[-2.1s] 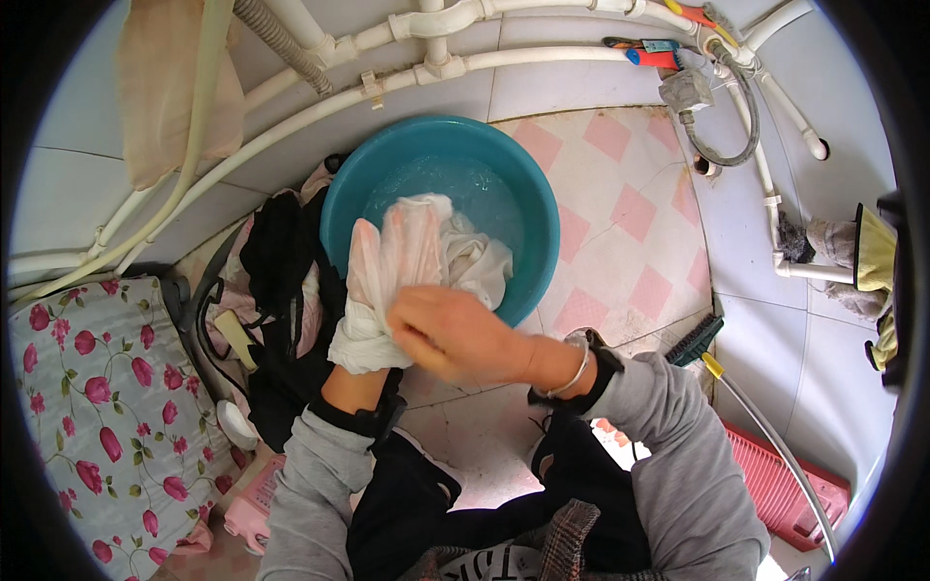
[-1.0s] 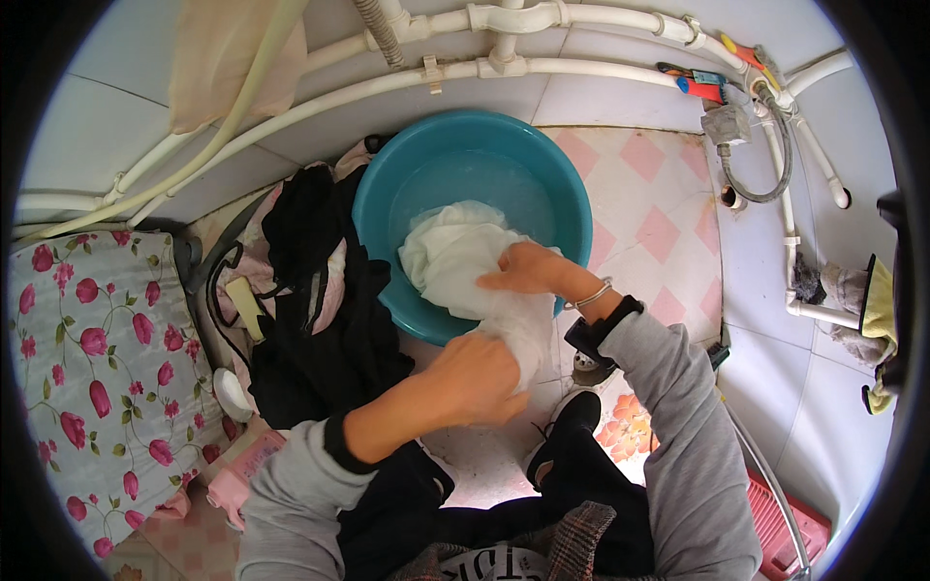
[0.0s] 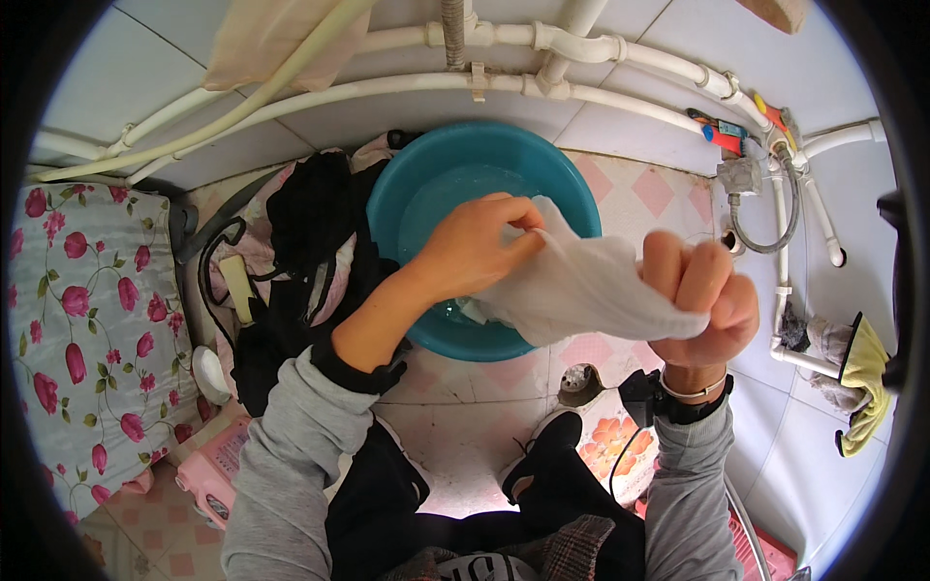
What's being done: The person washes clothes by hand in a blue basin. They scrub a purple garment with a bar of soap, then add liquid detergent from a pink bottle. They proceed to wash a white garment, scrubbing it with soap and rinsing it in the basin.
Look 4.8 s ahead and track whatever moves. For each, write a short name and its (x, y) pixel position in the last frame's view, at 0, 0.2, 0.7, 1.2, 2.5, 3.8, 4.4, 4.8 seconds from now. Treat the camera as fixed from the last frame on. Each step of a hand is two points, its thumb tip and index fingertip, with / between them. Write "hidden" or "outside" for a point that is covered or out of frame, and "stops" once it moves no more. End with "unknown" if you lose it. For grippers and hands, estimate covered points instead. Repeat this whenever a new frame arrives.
white buttoned knit top: (567, 286) (517, 279) (478, 272) (533, 277) (509, 265) (475, 261) (473, 263) (498, 263)
left hand: (535, 244)/(536, 221) (489, 281)/(492, 269) (484, 406)/(495, 400) (503, 293)/(496, 260) (478, 267)/(477, 239) (460, 230)/(447, 208) (453, 251)/(455, 221) (471, 270)/(472, 245)
right hand: (728, 311)/(704, 333) (565, 396)/(575, 393) (500, 312)/(508, 279) (594, 209)/(574, 215) (547, 241)/(534, 221) (496, 227)/(502, 208) (502, 254)/(503, 237) (514, 258)/(507, 244)

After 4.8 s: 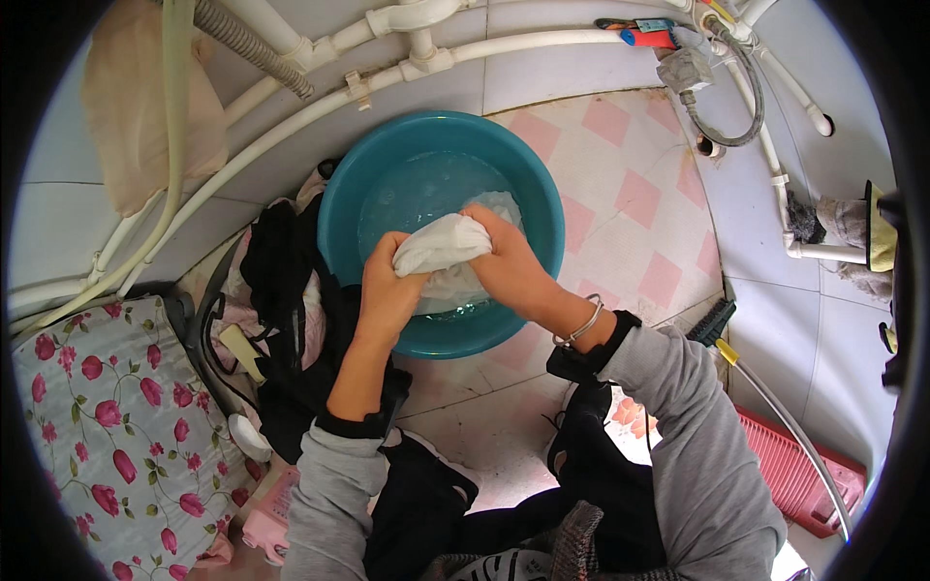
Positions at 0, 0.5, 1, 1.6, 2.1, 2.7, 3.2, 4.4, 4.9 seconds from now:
white buttoned knit top: (450, 254) (452, 255) (442, 261) (455, 276) (454, 260) (411, 262) (448, 241) (455, 246) (446, 252)
left hand: (429, 270)/(423, 245) (426, 261)/(417, 249) (409, 258)/(415, 248) (430, 270)/(448, 251) (375, 237)/(393, 228) (104, 257)/(107, 248) (453, 287)/(449, 220) (436, 238)/(427, 230) (446, 254)/(440, 226)
right hand: (461, 245)/(450, 234) (436, 300)/(427, 264) (453, 282)/(457, 257) (461, 250)/(453, 234) (475, 210)/(413, 220) (527, 190)/(524, 182) (491, 266)/(458, 217) (463, 244)/(459, 217) (431, 236)/(451, 225)

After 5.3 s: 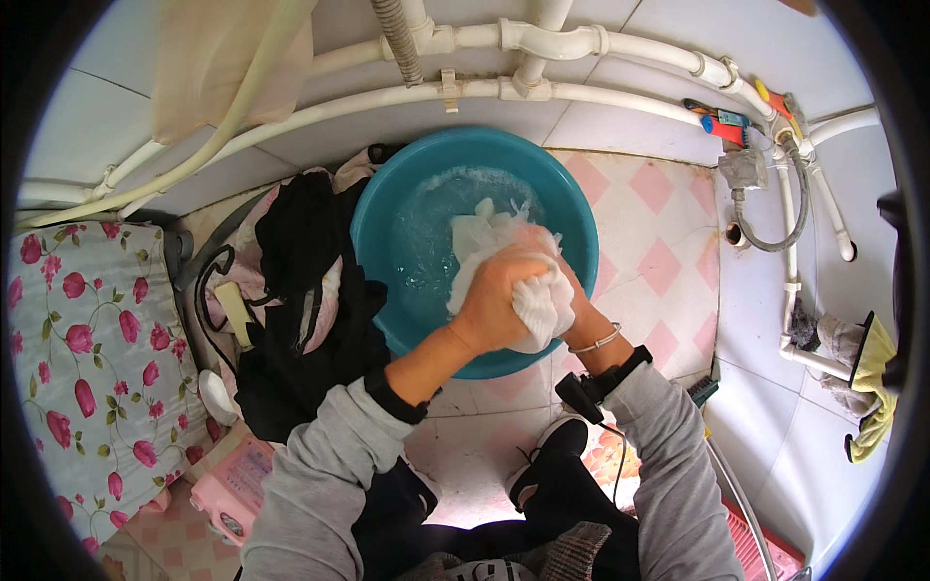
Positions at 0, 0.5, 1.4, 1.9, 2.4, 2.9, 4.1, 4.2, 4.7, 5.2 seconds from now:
white buttoned knit top: (501, 269) (475, 248) (469, 150) (461, 148) (477, 238) (473, 187) (377, 277) (377, 277) (373, 286) (373, 286)
left hand: (548, 296)/(549, 279) (433, 303)/(449, 258) (216, 158)/(234, 137) (217, 186)/(209, 163) (286, 275)/(305, 272) (202, 172)/(233, 152) (219, 406)/(220, 403) (231, 403)/(229, 402) (257, 318)/(240, 315) (260, 315)/(244, 301)
right hand: (517, 259)/(503, 245) (545, 281)/(543, 253) (780, 93)/(763, 117) (813, 70)/(771, 66) (721, 190)/(684, 180) (782, 198)/(745, 157) (397, 402)/(403, 400) (393, 403)/(398, 401) (358, 414)/(364, 411) (339, 363)/(338, 350)

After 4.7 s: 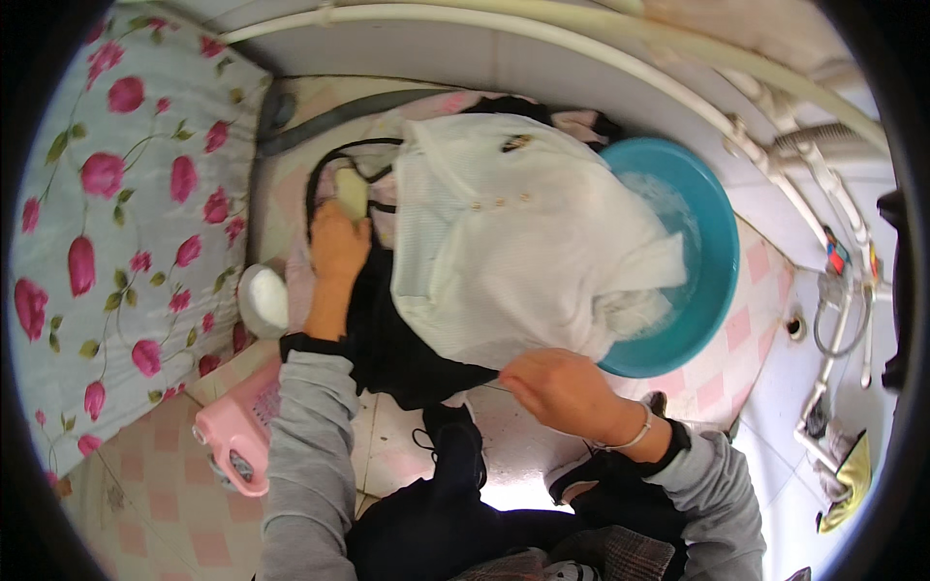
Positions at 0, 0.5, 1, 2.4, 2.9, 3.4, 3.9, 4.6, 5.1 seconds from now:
white buttoned knit top: (516, 240) (516, 240) (516, 240) (540, 243) (547, 252) (546, 249) (546, 247) (564, 236) (554, 230)
pale yellow soap bar: (350, 196) (383, 193) (344, 214) (506, 321) (516, 387) (681, 253) (680, 245) (596, 230) (601, 230)
left hand: (367, 220)/(344, 208) (402, 222)/(386, 197) (357, 208)/(332, 195) (471, 286)/(491, 267) (444, 227)/(538, 223) (455, 237)/(558, 231) (494, 232)/(585, 237) (528, 233)/(598, 236) (510, 230)/(585, 234)
right hand: (516, 383)/(521, 380) (513, 319)/(510, 304) (505, 332)/(498, 332) (489, 337)/(503, 298) (486, 406)/(491, 362) (665, 261)/(686, 231) (648, 269)/(675, 215) (548, 295)/(564, 235) (553, 272)/(578, 210)

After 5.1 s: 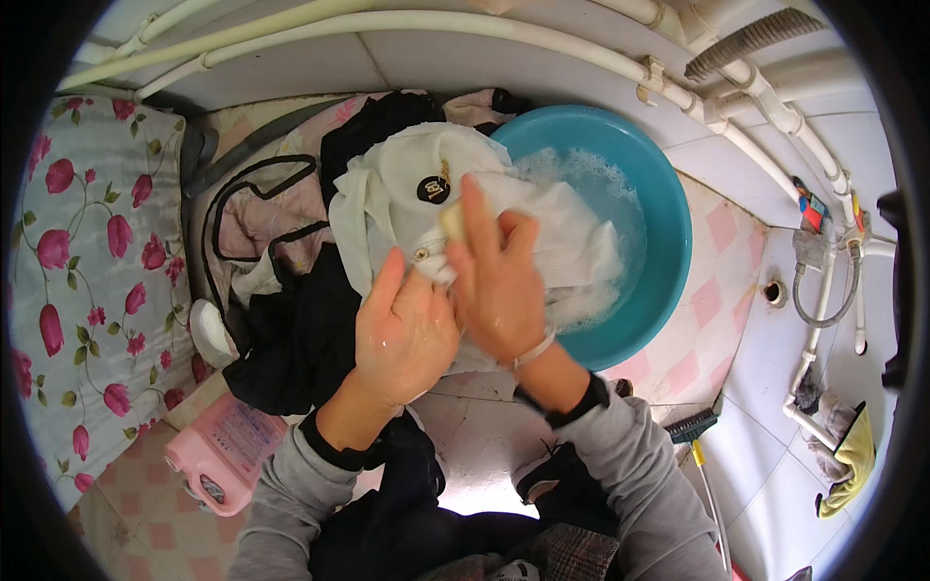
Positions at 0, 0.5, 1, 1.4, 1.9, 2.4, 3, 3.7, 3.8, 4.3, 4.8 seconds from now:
white buttoned knit top: (458, 225) (458, 245) (489, 237) (487, 240) (485, 243) (458, 250) (476, 249) (465, 250) stops
pale yellow soap bar: (462, 225) (369, 388) (386, 258) (385, 287) (385, 321) (386, 353) (436, 378) (486, 339) (476, 338) (457, 333) (485, 282)
left hand: (375, 243)/(457, 231) (362, 268)/(428, 261) (357, 290)/(404, 262) (340, 291)/(392, 263) (350, 293)/(376, 256) (318, 310)/(352, 271) (288, 379)/(366, 333) (426, 347)/(428, 303) (428, 336)/(430, 293) (441, 298)/(454, 267) (454, 296)/(476, 258)
right hand: (428, 279)/(441, 207) (386, 409)/(368, 318) (363, 306)/(376, 210) (355, 345)/(323, 297) (345, 324)/(314, 271) (338, 383)/(305, 324) (383, 372)/(381, 334) (427, 336)/(433, 315) (427, 332)/(429, 314) (441, 334)/(443, 316) (471, 273)/(471, 251)

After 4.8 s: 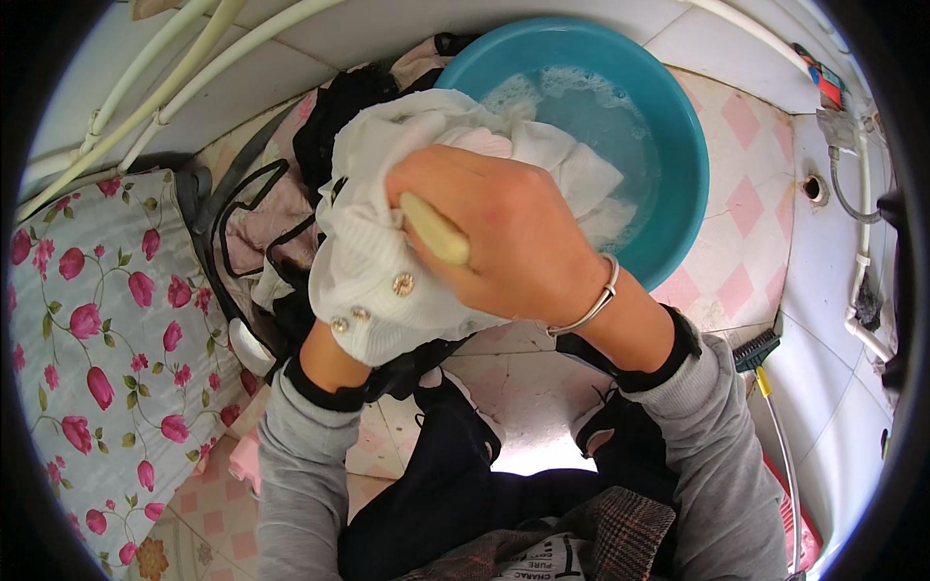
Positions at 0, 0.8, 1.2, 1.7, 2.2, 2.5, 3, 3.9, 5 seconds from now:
white buttoned knit top: (429, 203) (468, 145) (455, 192) (445, 229) (436, 236) (461, 209) (457, 207) (417, 232) (434, 233)
pale yellow soap bar: (434, 229) (488, 243) (488, 272) (550, 201) (580, 176) (439, 275) (482, 255) (547, 227) (591, 264)
left hand: (445, 251)/(459, 206) (513, 160)/(526, 63) (433, 229)/(428, 182) (469, 287)/(447, 212) (400, 344)/(376, 257) (448, 314)/(432, 258) (431, 275)/(416, 221) (370, 326)/(364, 265) (273, 249)/(297, 232)
right hand: (419, 223)/(406, 201) (455, 237)/(456, 215) (474, 278)/(476, 262) (526, 212)/(523, 184) (540, 174)/(554, 152) (381, 262)/(397, 203) (345, 261)/(352, 207) (495, 165)/(497, 163) (579, 289)/(577, 273)

